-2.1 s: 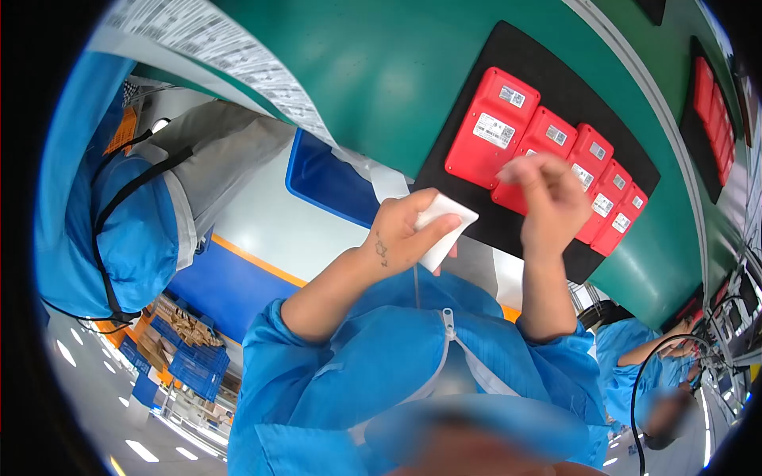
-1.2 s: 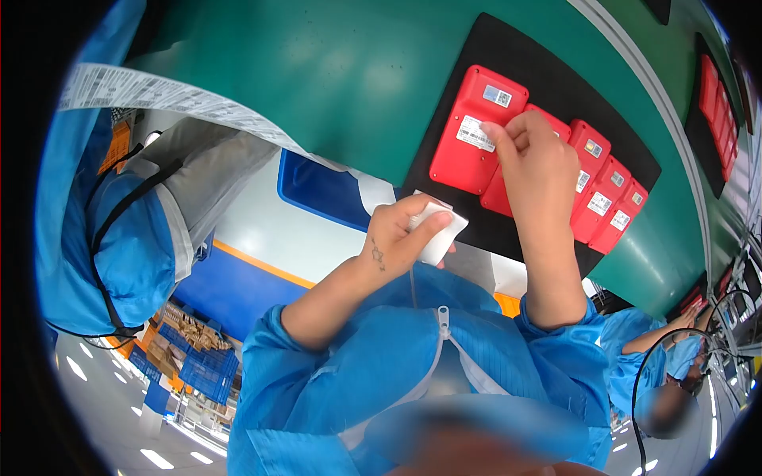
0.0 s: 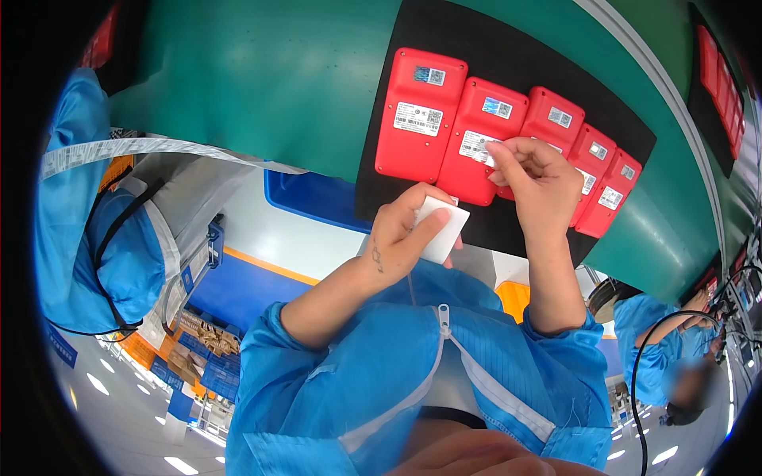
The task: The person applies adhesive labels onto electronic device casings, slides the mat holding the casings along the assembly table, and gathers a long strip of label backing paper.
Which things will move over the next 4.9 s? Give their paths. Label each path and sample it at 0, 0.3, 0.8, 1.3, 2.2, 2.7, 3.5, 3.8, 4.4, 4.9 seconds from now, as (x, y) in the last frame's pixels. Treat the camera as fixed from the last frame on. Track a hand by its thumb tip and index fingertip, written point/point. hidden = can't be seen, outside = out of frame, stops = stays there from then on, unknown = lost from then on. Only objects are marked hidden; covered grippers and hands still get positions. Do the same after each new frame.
black mat with five red casings: (502, 133) (502, 133) (502, 133) (502, 133) (502, 133) (502, 133) (502, 133) (502, 133) (514, 156) (527, 134)
long white label backing strip: (439, 227) (442, 234) (497, 253) (516, 249) (546, 265) (557, 260) (582, 267) (586, 264) (573, 275) (418, 360)
left hand: (445, 214)/(453, 210) (449, 218)/(456, 221) (509, 253)/(509, 243) (525, 238)/(525, 229) (555, 266)/(551, 256) (566, 250)/(564, 246) (591, 262)/(584, 259) (597, 262)/(587, 258) (584, 273)/(575, 271) (431, 356)/(428, 344)
right hand: (495, 145)/(500, 150) (484, 172)/(500, 168) (569, 164)/(570, 162) (570, 167)/(573, 166) (609, 196)/(609, 193) (601, 194)/(602, 194) (635, 214)/(636, 211) (630, 209)/(631, 206) (631, 206)/(641, 210) (413, 123)/(434, 85)

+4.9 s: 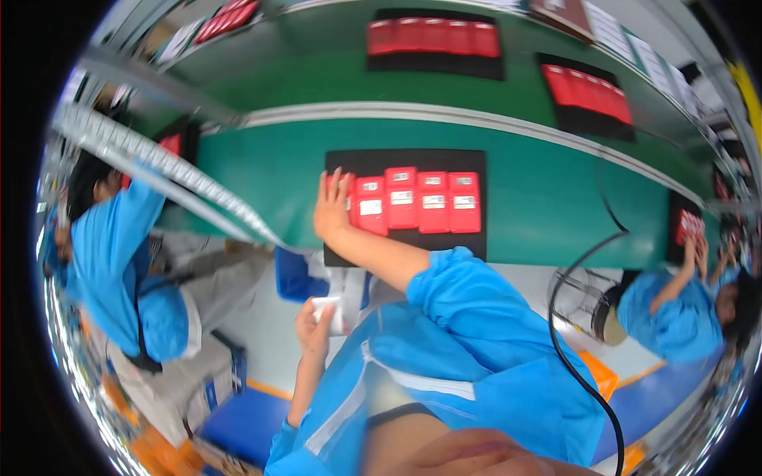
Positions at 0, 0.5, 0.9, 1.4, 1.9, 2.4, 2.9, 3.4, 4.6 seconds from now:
black mat with five red casings: (407, 205) (610, 215) (636, 216) stops
black mat with five red casings: (586, 95) (586, 95) (586, 95) (579, 105) (454, 187) (415, 197) stops
long white label backing strip: (326, 312) (430, 270) (444, 265) (330, 299) (217, 290) (208, 283) (203, 336) (321, 263) (397, 256)
left hand: (331, 305)/(331, 302) (437, 256)/(435, 252) (448, 253)/(443, 250) (327, 288)/(329, 284) (214, 289)/(213, 281) (212, 287)/(203, 272) (223, 356)/(227, 351) (328, 272)/(330, 264) (398, 249)/(403, 254)
right hand: (323, 210)/(329, 191) (577, 200)/(580, 180) (568, 125)/(592, 117) (565, 136)/(571, 127) (416, 250)/(421, 229) (226, 290)/(220, 276) (212, 330)/(209, 328) (341, 260)/(338, 229) (409, 252)/(409, 245)

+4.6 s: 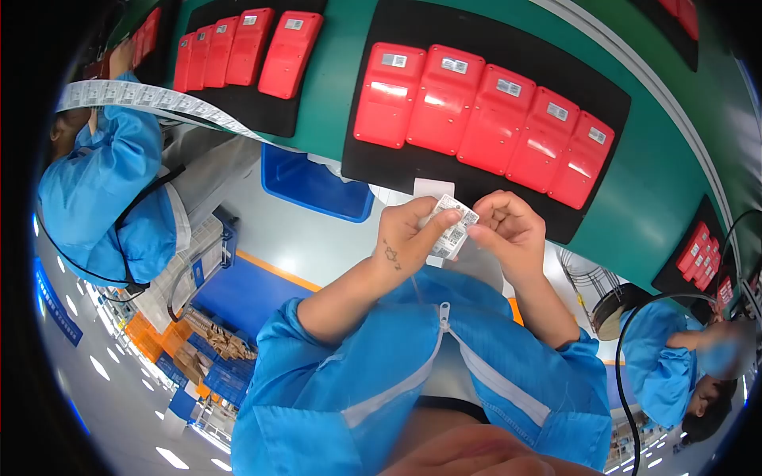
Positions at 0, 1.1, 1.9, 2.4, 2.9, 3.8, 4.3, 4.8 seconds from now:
long white label backing strip: (449, 224) (514, 221) (496, 221) (495, 206) (474, 203) (454, 194) (419, 190) (406, 188)
white barcode label: (455, 212) (588, 167) stops
white barcode label: hidden hidden hidden hidden (479, 189) (505, 129) stops
white barcode label: hidden hidden hidden hidden hidden hidden (425, 174) (451, 107)
left hand: (454, 214)/(459, 219) (519, 212)/(521, 210) (509, 217)/(508, 215) (504, 200)/(506, 198) (481, 192)/(485, 199) (461, 188)/(466, 188) (427, 179)/(436, 182) (413, 183)/(421, 180)
right hand: (472, 228)/(475, 215) (599, 168)/(600, 167) (565, 165)/(568, 159) (561, 148)/(563, 149) (492, 203)/(498, 190) (517, 125)/(521, 127) (439, 179)/(446, 170) (462, 104)/(470, 104)

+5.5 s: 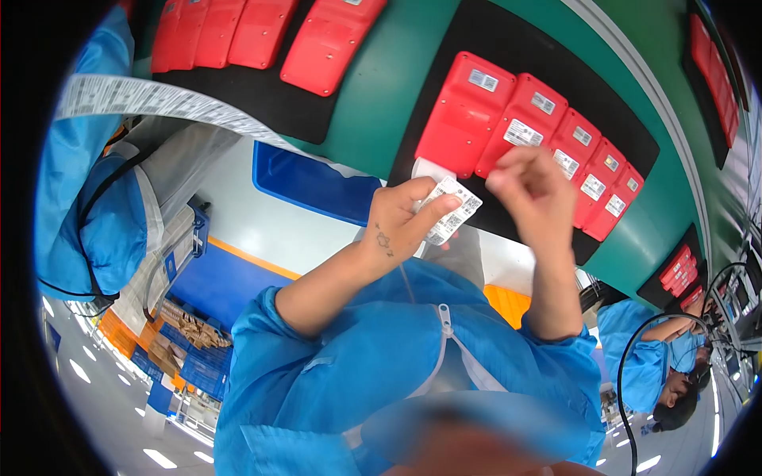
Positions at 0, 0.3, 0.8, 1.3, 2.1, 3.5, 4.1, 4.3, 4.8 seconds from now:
long white label backing strip: (449, 208) (424, 198) (415, 194) (416, 208) (369, 225) (408, 213) (456, 227) (466, 226) (478, 222)
white barcode label: hidden (451, 158) (463, 120) stops
left hand: (454, 200)/(455, 205) (433, 202)/(435, 199) (422, 197)/(425, 195) (419, 214)/(429, 210) (369, 228)/(375, 211) (414, 195)/(419, 196) (470, 221)/(467, 213) (480, 219)/(476, 213) (488, 208)/(488, 204)
right hand: (489, 179)/(504, 164) (469, 166)/(472, 162) (475, 114)/(480, 116) (499, 124)/(520, 127) (389, 238)/(399, 240) (475, 115)/(486, 115) (529, 166)/(531, 162) (540, 141)/(543, 140) (540, 138)/(544, 140)

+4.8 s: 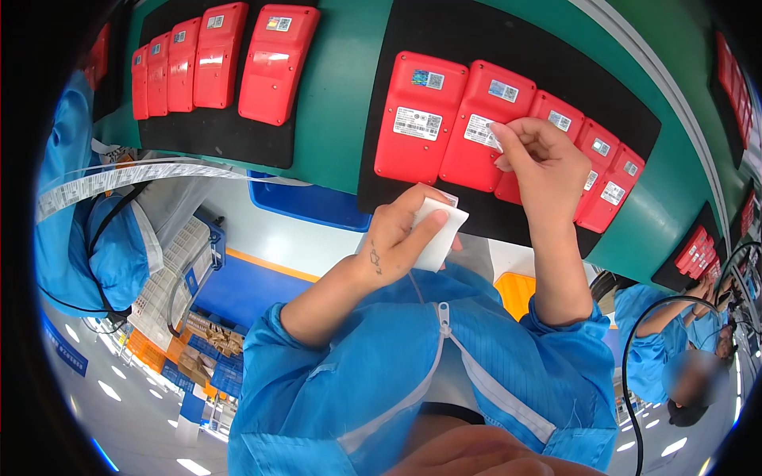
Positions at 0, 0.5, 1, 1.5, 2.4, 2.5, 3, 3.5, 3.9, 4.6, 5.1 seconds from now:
black mat with five red casings: (506, 129) (506, 129) (506, 129) (506, 129) (506, 129) (506, 129) (506, 129) (506, 129) (506, 129) (541, 149) (630, 171)
long white label backing strip: (437, 231) (470, 243) (501, 239) (508, 237) (545, 248) (545, 248) (557, 255) (575, 255) (579, 252) (265, 365) (184, 353)
left hand: (444, 215)/(449, 209) (485, 226)/(484, 220) (519, 231)/(513, 217) (518, 223)/(513, 221) (557, 243)/(551, 229) (558, 243)/(552, 231) (559, 244)/(552, 241) (584, 253)/(579, 244) (587, 251)/(583, 244) (250, 365)/(250, 352) (167, 359)/(166, 343)
right hand: (499, 128)/(507, 129) (499, 222)/(504, 211) (559, 159)/(562, 156) (560, 162)/(574, 162) (601, 185)/(602, 182) (601, 184)/(601, 181) (582, 250)/(587, 236) (629, 204)/(630, 199) (627, 203)/(629, 200) (467, 183)/(500, 138) (577, 142)/(602, 108)

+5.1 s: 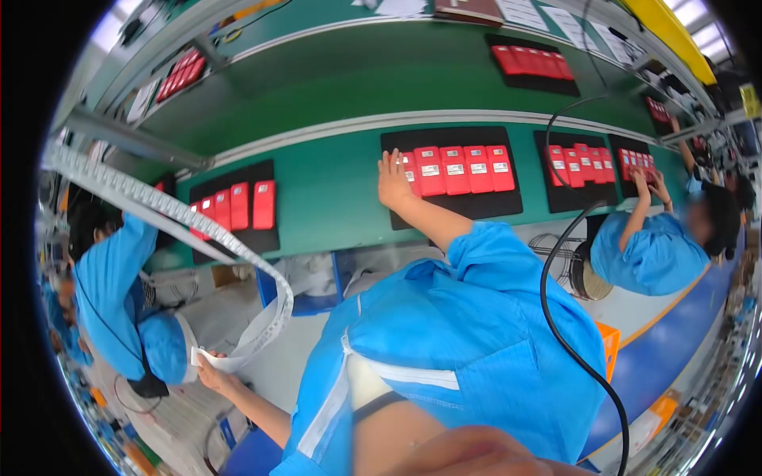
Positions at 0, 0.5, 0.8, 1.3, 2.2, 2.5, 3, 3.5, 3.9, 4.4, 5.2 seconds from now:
black mat with five red casings: (452, 174) (492, 171) stops
black mat with five red casings: (532, 64) (532, 64) (532, 68) (497, 70) (335, 206) (344, 207) (351, 204) stops
long white label backing strip: (210, 358) (209, 377) (220, 441) (225, 404) (280, 253) (286, 248) (252, 244) (204, 370) (206, 365) (207, 368) (344, 242)
left hand: (196, 354)/(198, 351) (190, 372)/(191, 365) (194, 438)/(197, 431) (201, 400)/(202, 394) (279, 242)/(283, 241) (286, 235)/(289, 234) (253, 232)/(257, 228) (190, 376)/(183, 358) (229, 371)/(226, 365) (201, 369)/(200, 363) (346, 237)/(351, 240)
right hand: (384, 181)/(383, 159) (499, 94)/(517, 80) (507, 88)/(525, 84) (472, 93)/(477, 96) (320, 242)/(324, 240) (391, 184)/(399, 165) (353, 198)/(365, 166) (184, 324)/(185, 318) (210, 371)/(208, 367) (183, 209)/(190, 179) (355, 233)/(356, 228)

